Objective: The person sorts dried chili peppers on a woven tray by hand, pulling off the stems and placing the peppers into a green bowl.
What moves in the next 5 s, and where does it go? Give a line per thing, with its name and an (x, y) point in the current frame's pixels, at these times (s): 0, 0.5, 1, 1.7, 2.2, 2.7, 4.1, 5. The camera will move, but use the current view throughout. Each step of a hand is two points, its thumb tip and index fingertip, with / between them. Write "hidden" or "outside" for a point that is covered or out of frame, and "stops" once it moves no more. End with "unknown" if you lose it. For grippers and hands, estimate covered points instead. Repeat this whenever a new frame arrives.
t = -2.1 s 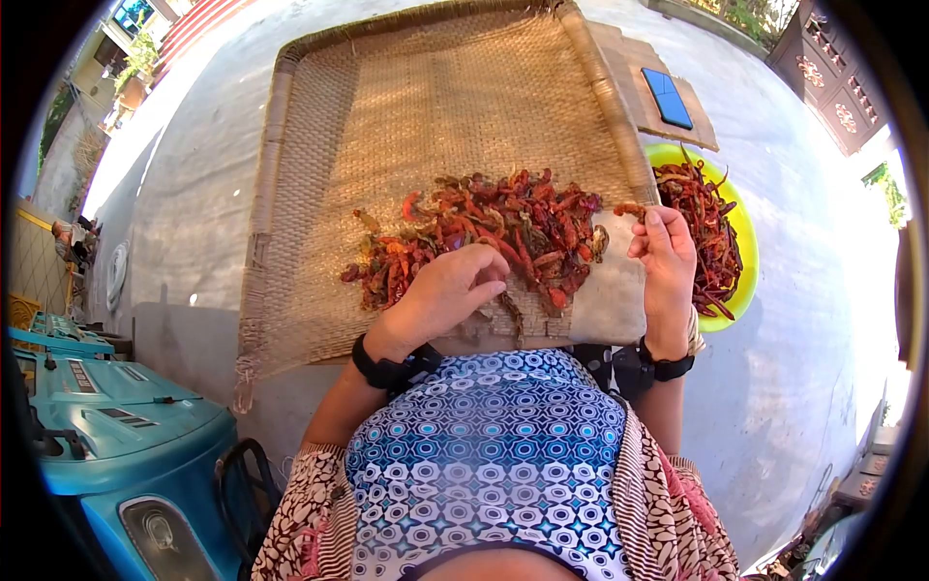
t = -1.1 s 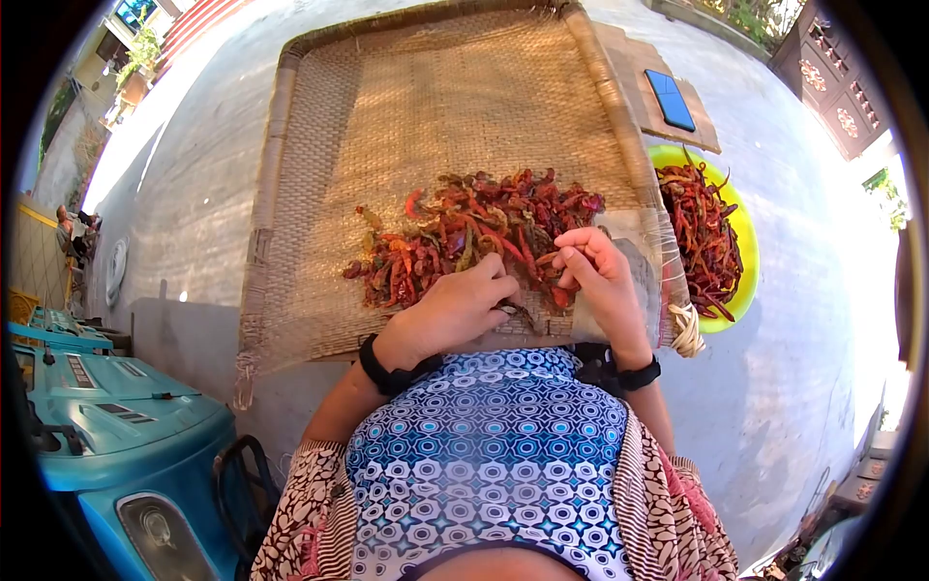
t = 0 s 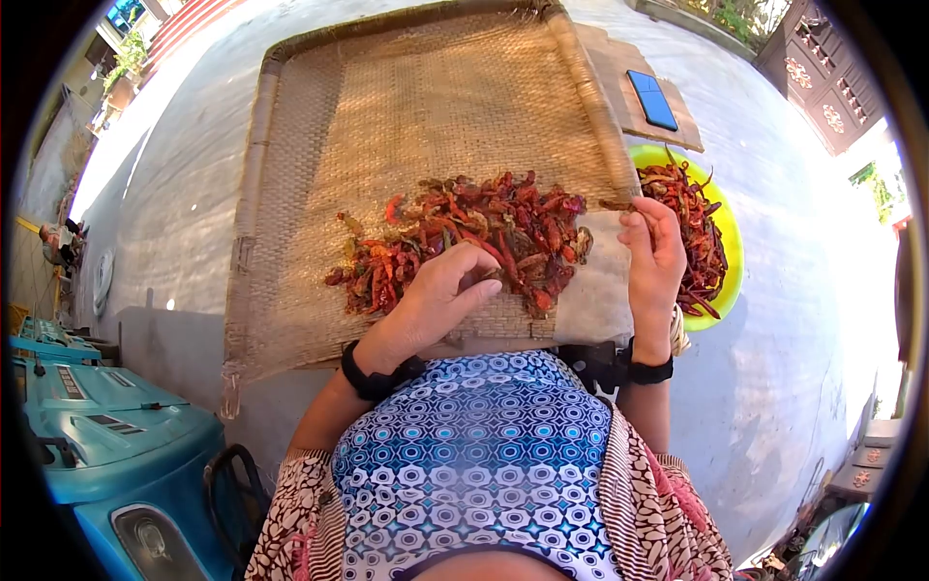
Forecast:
small greenish-brown dried chili: (491, 276) (497, 280) (493, 273) (494, 278) (491, 285) (492, 287) (517, 259) (523, 252)
left hand: (498, 288)/(493, 272) (495, 291)/(498, 277) (490, 286)/(494, 273) (494, 292)/(495, 273) (499, 300)/(496, 270) (499, 304)/(499, 271) (488, 303)/(496, 280) (484, 307)/(490, 293)
right hand: (630, 217)/(634, 201) (509, 291)/(502, 260) (501, 296)/(501, 283) (504, 290)/(500, 278) (501, 293)/(500, 287) (498, 294)/(499, 290) (523, 261)/(521, 257) (530, 257)/(528, 249)

